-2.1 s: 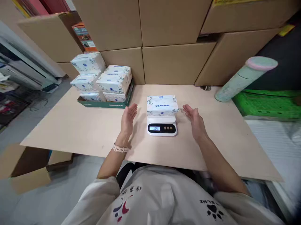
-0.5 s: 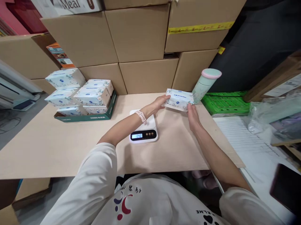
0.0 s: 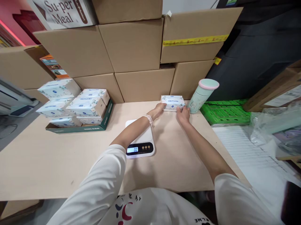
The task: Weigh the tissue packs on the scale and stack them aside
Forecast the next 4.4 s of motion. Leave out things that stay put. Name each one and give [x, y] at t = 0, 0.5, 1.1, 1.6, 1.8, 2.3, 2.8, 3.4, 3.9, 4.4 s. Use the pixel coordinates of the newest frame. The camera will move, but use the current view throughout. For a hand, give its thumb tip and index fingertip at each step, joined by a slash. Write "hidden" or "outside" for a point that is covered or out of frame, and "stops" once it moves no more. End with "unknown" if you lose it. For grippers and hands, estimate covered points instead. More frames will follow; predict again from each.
white floral tissue pack: [86, 106] [86, 106] [86, 106] [90, 109] [88, 105] [128, 122] [136, 126] stops
left hand: [168, 105]/[168, 104] [169, 106]/[167, 102] [61, 110]/[62, 107] [75, 107]/[78, 107] [72, 107]/[76, 101] [101, 132]/[116, 118] [117, 132]/[125, 124] [116, 131]/[125, 124] [100, 131]/[110, 126] [102, 131]/[112, 127]

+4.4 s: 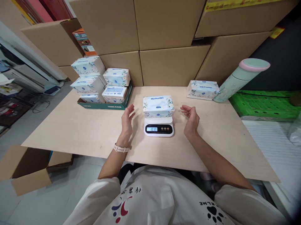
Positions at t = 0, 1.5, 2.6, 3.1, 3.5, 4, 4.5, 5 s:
white floral tissue pack: [158, 106] [173, 87] [178, 85] stops
white floral tissue pack: [117, 77] [117, 77] [117, 77] [117, 77] [118, 77] [155, 95] [158, 108] [159, 108]
left hand: [127, 106]/[133, 105] [162, 87]/[166, 87] [167, 84]/[166, 84] [103, 74]/[104, 74] unknown
right hand: [195, 106]/[181, 107] [187, 90]/[183, 88] [180, 89]/[178, 88] [134, 76]/[133, 77] [124, 68]/[124, 76] [173, 99]/[171, 91] [173, 112]/[171, 105] [205, 110]/[199, 110]

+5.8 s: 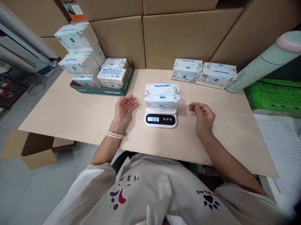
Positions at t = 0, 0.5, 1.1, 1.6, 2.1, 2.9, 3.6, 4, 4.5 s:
white floral tissue pack: [162, 96] [162, 96] [162, 96] [162, 96] [162, 96] [162, 96] [226, 63] [225, 59] [232, 55]
left hand: [125, 95]/[132, 96] [125, 96]/[132, 97] [125, 95]/[132, 97] [124, 95]/[132, 97] [125, 94]/[132, 97] [136, 98]/[141, 96] [211, 69]/[218, 59] [214, 67]/[217, 60] [216, 68]/[215, 63]
right hand: [195, 105]/[192, 105] [194, 105]/[191, 105] [195, 105]/[191, 105] [195, 105]/[191, 105] [194, 105]/[191, 105] [183, 108]/[181, 99] [237, 68]/[243, 61] [216, 78]/[232, 70] [215, 83]/[216, 78]

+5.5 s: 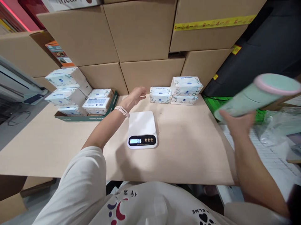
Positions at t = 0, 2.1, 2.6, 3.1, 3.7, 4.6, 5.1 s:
white floral tissue pack: [65, 77] [63, 79] [130, 101] [140, 118] stops
mint green thermos with pink rim: [254, 97] hidden hidden [265, 150] stops
left hand: [147, 90]/[146, 88] [39, 69]/[51, 74] [114, 119]/[118, 102] [128, 130]/[128, 118] [111, 121]/[119, 117] [113, 121]/[121, 119] [112, 121]/[121, 119]
right hand: [216, 112]/[241, 106] [58, 60]/[62, 76] [149, 111]/[147, 98] [156, 127]/[153, 115] [170, 121]/[165, 119] [172, 123]/[165, 123] [173, 123]/[164, 123]

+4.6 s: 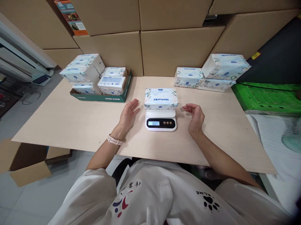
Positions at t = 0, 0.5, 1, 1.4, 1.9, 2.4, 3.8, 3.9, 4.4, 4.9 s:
white floral tissue pack: [161, 99] [161, 99] [161, 99] [161, 99] [161, 99] [161, 99] [198, 62] stops
left hand: [131, 100]/[138, 100] [131, 100]/[138, 100] [131, 100]/[139, 100] [131, 100]/[140, 100] [131, 101]/[140, 101] [132, 102]/[141, 99] [184, 72]/[183, 59] [177, 74]/[178, 62] [96, 82]/[99, 81] [105, 79]/[103, 76]
right hand: [199, 105]/[186, 106] [199, 105]/[186, 106] [198, 105]/[184, 107] [196, 106]/[182, 107] [193, 108]/[181, 106] [190, 107]/[179, 104] [187, 81]/[189, 72] [185, 80]/[185, 71] [125, 75]/[124, 78] [112, 79]/[114, 80]

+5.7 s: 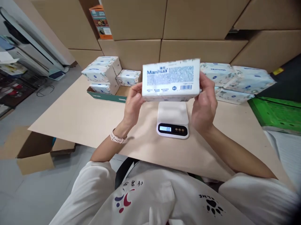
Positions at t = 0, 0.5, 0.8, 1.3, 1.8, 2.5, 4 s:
white floral tissue pack: [171, 80] [181, 97] [180, 101] [179, 103] stops
left hand: [139, 92]/[143, 85] [157, 109]/[160, 97] [151, 109]/[162, 99] [154, 109]/[163, 99] [151, 105]/[158, 98] [142, 100]/[153, 96] [143, 99]/[154, 97]
right hand: [199, 96]/[197, 73] [205, 112]/[200, 95] [202, 112]/[197, 98] [202, 112]/[196, 100] [207, 111]/[198, 102] [217, 111]/[209, 103] [215, 112]/[205, 105]

